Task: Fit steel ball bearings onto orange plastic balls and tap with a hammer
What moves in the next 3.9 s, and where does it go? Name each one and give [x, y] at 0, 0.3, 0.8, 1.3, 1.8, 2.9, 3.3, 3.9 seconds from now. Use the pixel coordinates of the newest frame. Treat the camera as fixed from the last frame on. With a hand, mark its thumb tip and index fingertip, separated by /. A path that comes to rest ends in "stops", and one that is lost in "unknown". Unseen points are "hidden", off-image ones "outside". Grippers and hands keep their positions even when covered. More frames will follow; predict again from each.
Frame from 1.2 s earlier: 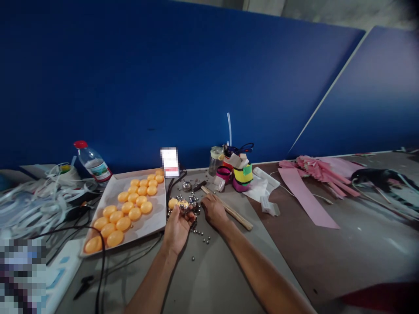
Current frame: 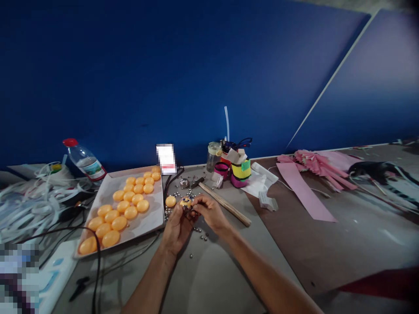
wooden-handled hammer: [222, 201] [222, 201] [222, 201] [222, 201] [222, 200] [207, 204] [203, 206] [204, 207]
orange plastic ball: [185, 203] [186, 204] [185, 204] [186, 205] [177, 201] [173, 205] stops
left hand: [182, 205]/[186, 201] [184, 206]/[185, 199] [185, 206]/[185, 198] [184, 205]/[185, 199] [173, 203]/[176, 198] [166, 203]/[172, 202] stops
right hand: [193, 207]/[194, 205] [192, 208]/[192, 207] [192, 207]/[194, 207] [195, 205]/[195, 205] [217, 199]/[217, 189] [207, 202]/[205, 208] [205, 205]/[204, 212] [203, 204]/[203, 211]

